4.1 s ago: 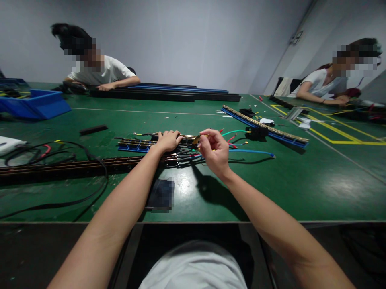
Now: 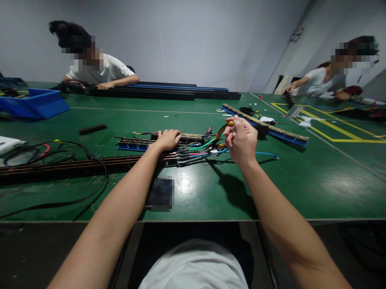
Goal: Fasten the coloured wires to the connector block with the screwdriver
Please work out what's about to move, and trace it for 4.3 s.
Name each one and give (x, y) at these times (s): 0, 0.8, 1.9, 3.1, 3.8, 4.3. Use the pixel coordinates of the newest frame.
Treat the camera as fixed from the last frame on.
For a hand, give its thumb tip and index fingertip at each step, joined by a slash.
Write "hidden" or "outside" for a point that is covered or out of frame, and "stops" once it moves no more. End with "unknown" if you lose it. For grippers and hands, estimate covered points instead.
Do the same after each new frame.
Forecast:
yellow and black handled pliers: (223, 132) (209, 142) (196, 150) (186, 154) (206, 138) (190, 154)
right hand: (237, 112)/(227, 122) (205, 139)/(205, 136) (195, 155)/(189, 154) (180, 165)/(182, 167) (212, 128)/(212, 129) (180, 169)/(183, 171)

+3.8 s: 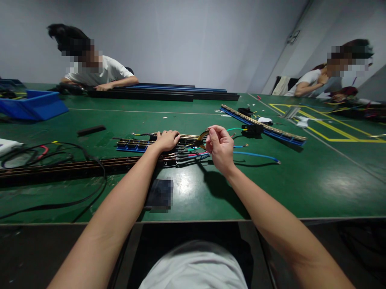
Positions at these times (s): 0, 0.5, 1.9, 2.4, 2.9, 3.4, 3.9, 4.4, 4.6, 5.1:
yellow and black handled pliers: (204, 139) (188, 154) (213, 138) (221, 132) (227, 131) (205, 144) (204, 146) (218, 135) (220, 136) (224, 134)
right hand: (210, 129)/(209, 130) (178, 170)/(181, 172) (212, 129)/(212, 134) (231, 120)/(228, 124) (238, 116)/(236, 119) (201, 143)/(202, 145) (196, 152)/(194, 160) (216, 131)/(217, 129) (223, 127)/(222, 125) (233, 121)/(232, 120)

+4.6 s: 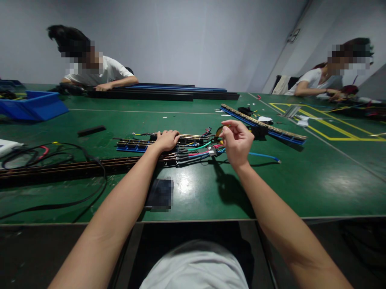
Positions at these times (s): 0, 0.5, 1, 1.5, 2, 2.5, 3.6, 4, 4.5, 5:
yellow and black handled pliers: (220, 136) (223, 133) (206, 146) (210, 141) (214, 140) (196, 161) (219, 140) (217, 134) (230, 129) (226, 131)
left hand: (179, 136)/(179, 136) (179, 136)/(179, 136) (179, 136)/(179, 135) (179, 136)/(180, 136) (179, 136)/(179, 136) (179, 136)/(180, 136) (209, 148)/(210, 142) (210, 146)/(209, 143) (183, 125)/(183, 124) (182, 136)/(178, 135)
right hand: (223, 126)/(222, 125) (233, 120)/(232, 120) (202, 139)/(203, 143) (211, 133)/(212, 130) (219, 125)/(219, 130) (189, 163)/(187, 165) (244, 115)/(233, 130) (214, 129)/(211, 127) (225, 122)/(226, 121) (220, 127)/(223, 121)

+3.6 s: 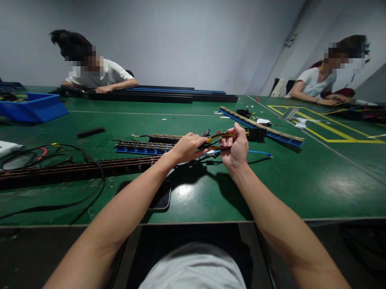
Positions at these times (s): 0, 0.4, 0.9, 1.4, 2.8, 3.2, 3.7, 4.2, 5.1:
yellow and black handled pliers: (217, 141) (215, 136) (228, 130) (224, 133) (208, 138) (197, 148) (205, 144) (193, 154) (215, 137)
left hand: (207, 149)/(208, 144) (208, 147)/(208, 144) (182, 127)/(182, 126) (181, 138)/(177, 137) (179, 137)/(177, 138) stops
right hand: (240, 117)/(230, 131) (212, 130)/(209, 128) (223, 124)/(224, 122) (218, 128)/(221, 122) (203, 134)/(204, 129) (191, 148)/(187, 140) (199, 143)/(199, 131) (188, 155)/(183, 147) (213, 133)/(211, 129)

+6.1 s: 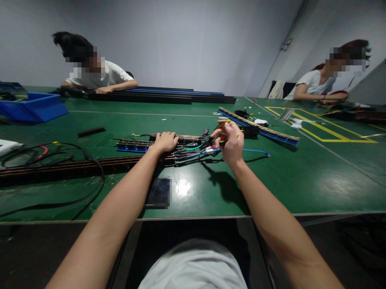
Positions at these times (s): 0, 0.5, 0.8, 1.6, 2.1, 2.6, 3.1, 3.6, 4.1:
yellow and black handled pliers: (223, 132) (216, 134) (186, 163) (212, 139) (186, 165) (221, 132) (197, 152) (217, 137) (196, 151)
right hand: (225, 121)/(219, 124) (215, 125)/(211, 128) (184, 166)/(178, 162) (211, 132)/(206, 130) (188, 173)/(176, 166) (216, 130)/(215, 124) (196, 157)/(186, 150) (215, 135)/(213, 126) (195, 155)/(185, 147)

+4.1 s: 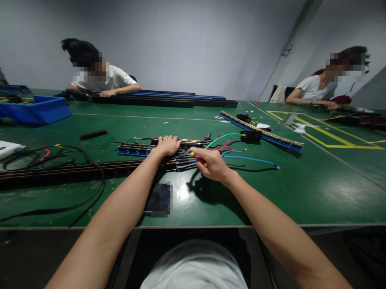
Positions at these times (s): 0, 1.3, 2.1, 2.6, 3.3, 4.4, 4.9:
yellow and black handled pliers: (198, 157) (188, 163) (204, 145) (199, 152) (215, 142) (231, 134) (213, 143)
right hand: (197, 162)/(187, 153) (184, 170)/(176, 166) (201, 144)/(200, 138) (194, 154)/(190, 146) (212, 143)/(209, 136) (230, 138)/(234, 125) (205, 144)/(208, 139)

